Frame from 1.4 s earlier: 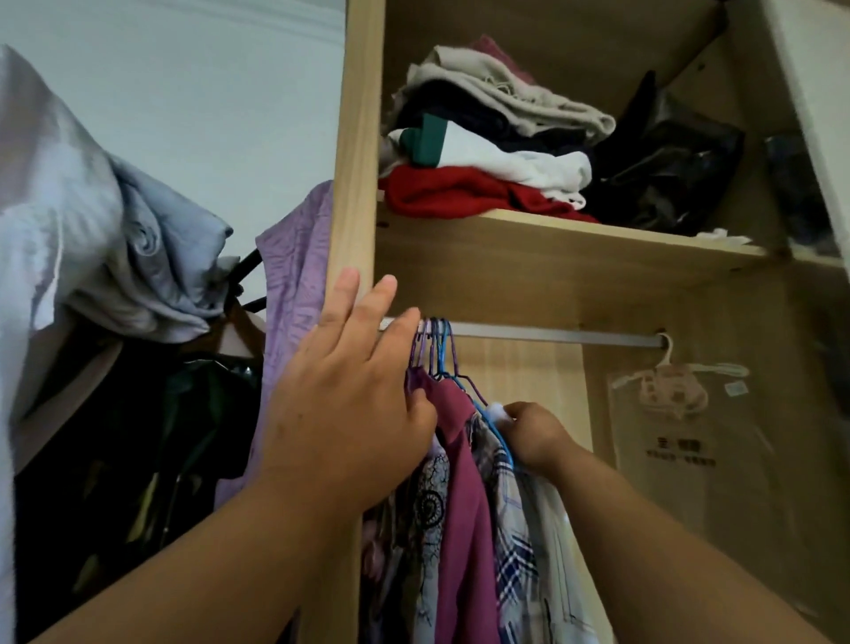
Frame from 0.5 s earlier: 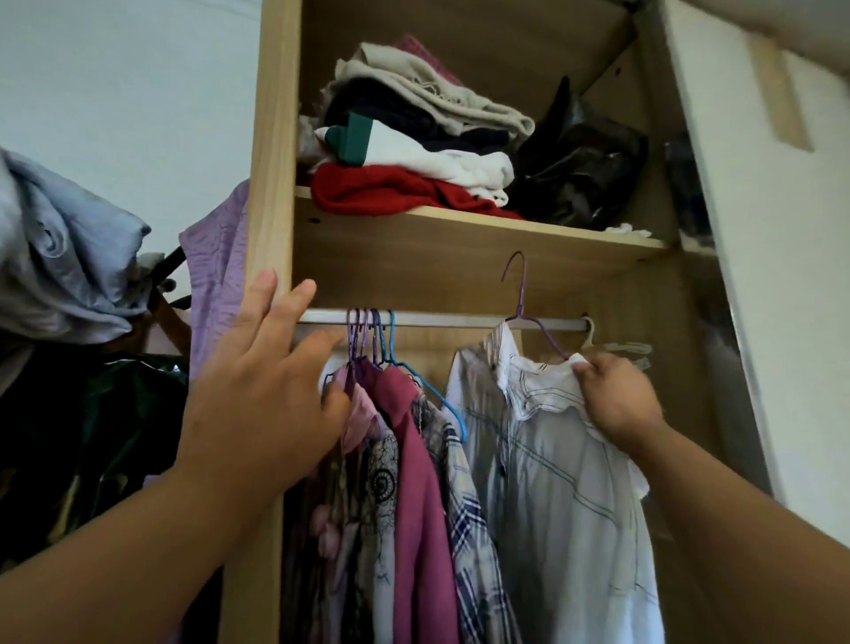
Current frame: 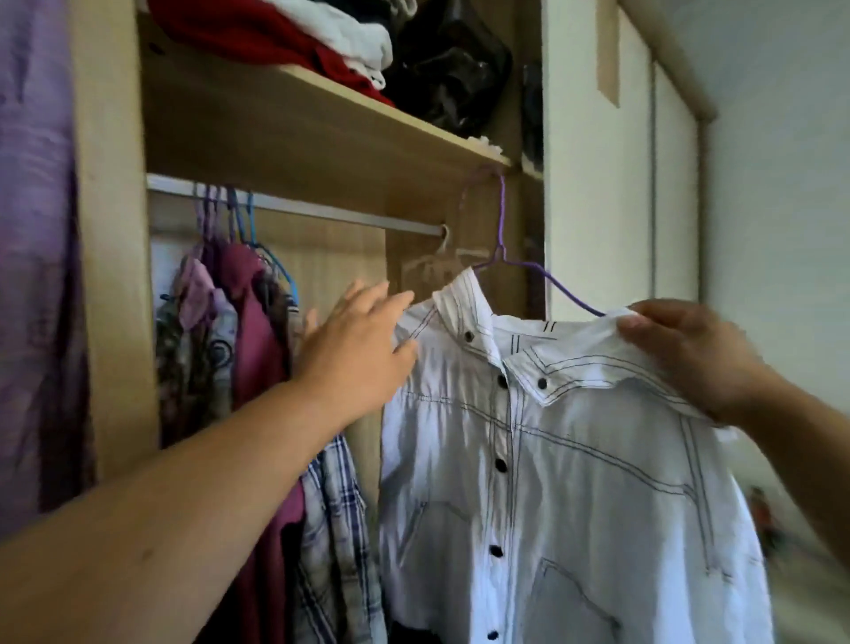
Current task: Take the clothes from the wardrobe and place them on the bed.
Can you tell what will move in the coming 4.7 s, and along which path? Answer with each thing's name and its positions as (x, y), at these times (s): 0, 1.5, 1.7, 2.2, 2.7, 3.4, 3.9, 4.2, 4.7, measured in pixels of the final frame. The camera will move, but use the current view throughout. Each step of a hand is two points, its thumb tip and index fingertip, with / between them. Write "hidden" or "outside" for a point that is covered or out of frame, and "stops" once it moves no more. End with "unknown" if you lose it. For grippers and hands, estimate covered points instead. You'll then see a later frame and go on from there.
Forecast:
black gingham top on blue hanger: (292, 300) (292, 300) (292, 300) (292, 300) (292, 300) (292, 300) (292, 300) (287, 301) (343, 361)

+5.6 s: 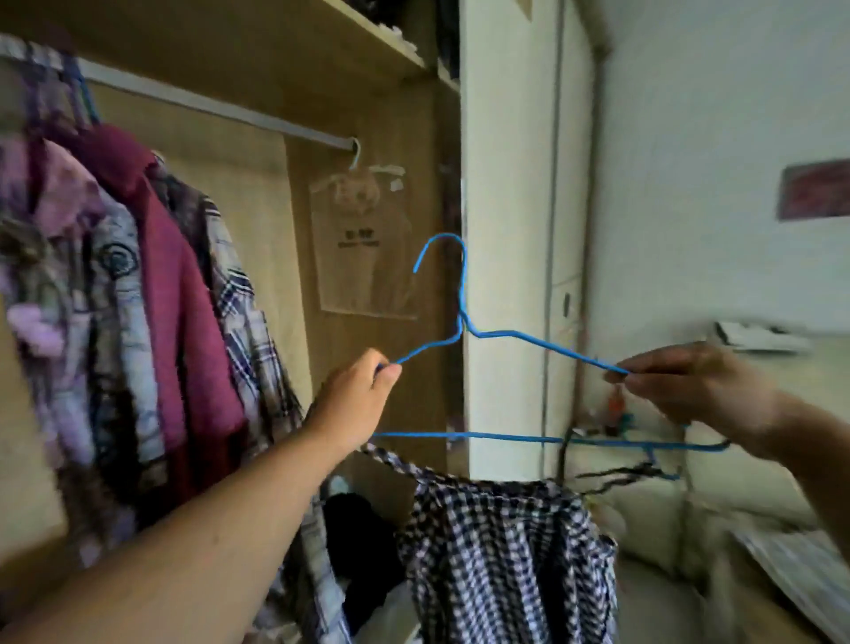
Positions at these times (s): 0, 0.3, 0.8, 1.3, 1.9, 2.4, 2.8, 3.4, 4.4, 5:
black gingham top on blue hanger: (507, 564) outside hidden hidden hidden hidden hidden hidden hidden hidden
plaid shirt on blue hanger: (252, 359) (252, 359) (252, 359) (252, 359) (252, 359) (252, 359) (252, 359) (252, 359) (251, 325) (325, 323)
left hand: (396, 367)/(390, 377) (442, 537)/(439, 550) outside unknown
right hand: (621, 386)/(604, 388) outside unknown

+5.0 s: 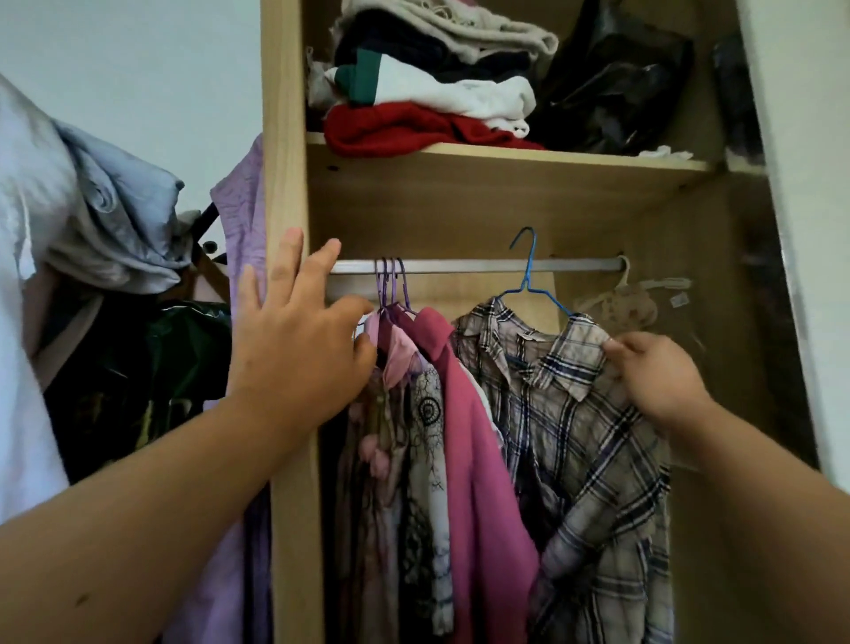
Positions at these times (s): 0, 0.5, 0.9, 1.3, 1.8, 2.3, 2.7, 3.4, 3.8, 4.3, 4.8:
plaid shirt on blue hanger: (584, 478) outside outside hidden hidden hidden hidden hidden hidden hidden hidden
left hand: (360, 337)/(356, 323) (600, 513)/(564, 423) outside unknown
right hand: (604, 338)/(600, 361) outside unknown

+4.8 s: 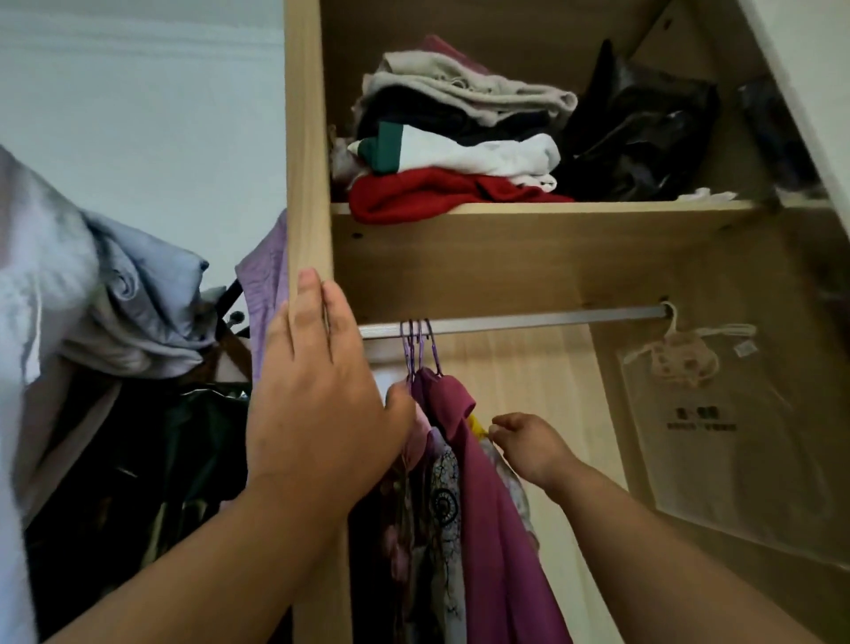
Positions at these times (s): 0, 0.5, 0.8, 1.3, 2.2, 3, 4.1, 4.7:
cream dress with yellow collar on hanger: (507, 478) (539, 488) (544, 456) (700, 577) hidden hidden hidden hidden
left hand: (390, 379)/(318, 296) (390, 385)/(317, 289) (388, 385)/(319, 296) (432, 408)/(384, 314) unknown
right hand: (490, 427)/(487, 431) (501, 423)/(506, 437) (533, 393)/(537, 407) (734, 448)/(739, 472) unknown

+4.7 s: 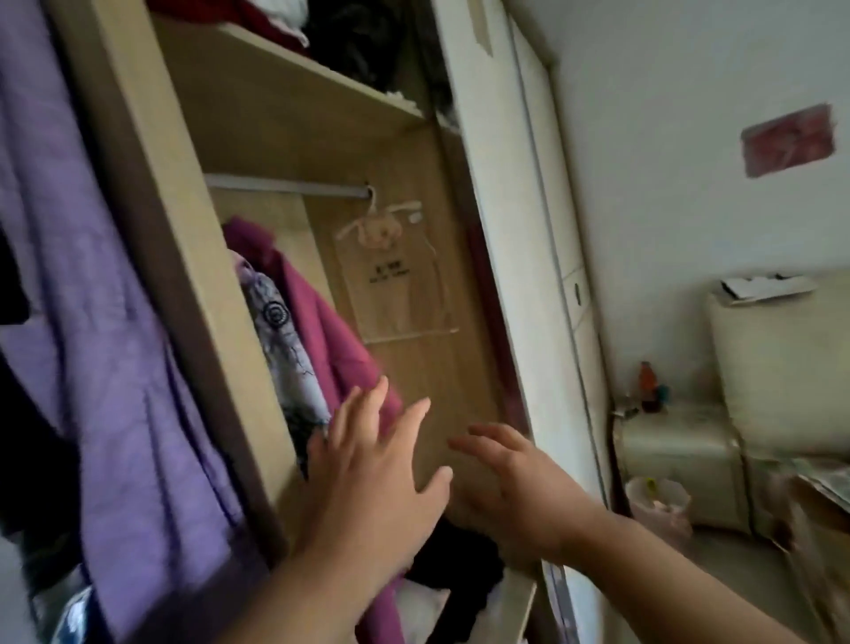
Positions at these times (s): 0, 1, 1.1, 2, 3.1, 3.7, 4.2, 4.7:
magenta jacket on purple hanger: (332, 345) (315, 342) (313, 339) (361, 301) (650, 580) hidden hidden hidden
left hand: (456, 464)/(428, 384) (185, 194)/(137, 86) (176, 196)/(124, 79) (209, 195)/(150, 74) (530, 454)/(530, 457) outside unknown
right hand: (453, 492)/(439, 428) (245, 245)/(231, 224) (252, 240)/(245, 236) (324, 211)/(324, 222) (743, 498)/(713, 473) unknown

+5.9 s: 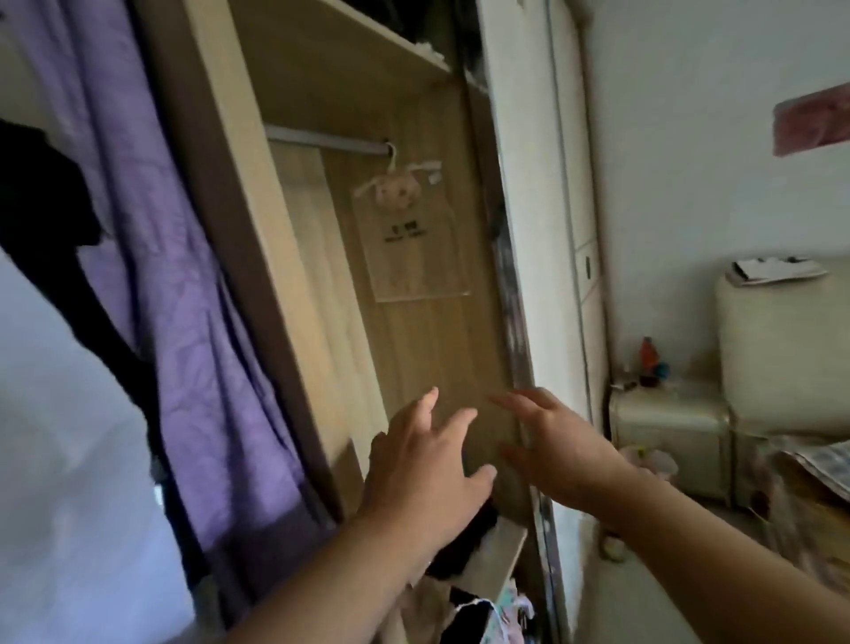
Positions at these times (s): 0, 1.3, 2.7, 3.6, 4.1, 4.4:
white floral dress with black neckline on hanger: hidden (275, 314) (481, 337) outside hidden hidden
left hand: (493, 455)/(473, 391) (236, 92)/outside (405, 226)/(399, 178) (646, 487)/(634, 480) outside unknown
right hand: (488, 444)/(480, 389) (229, 215)/(223, 209) (515, 228)/(513, 230) outside unknown

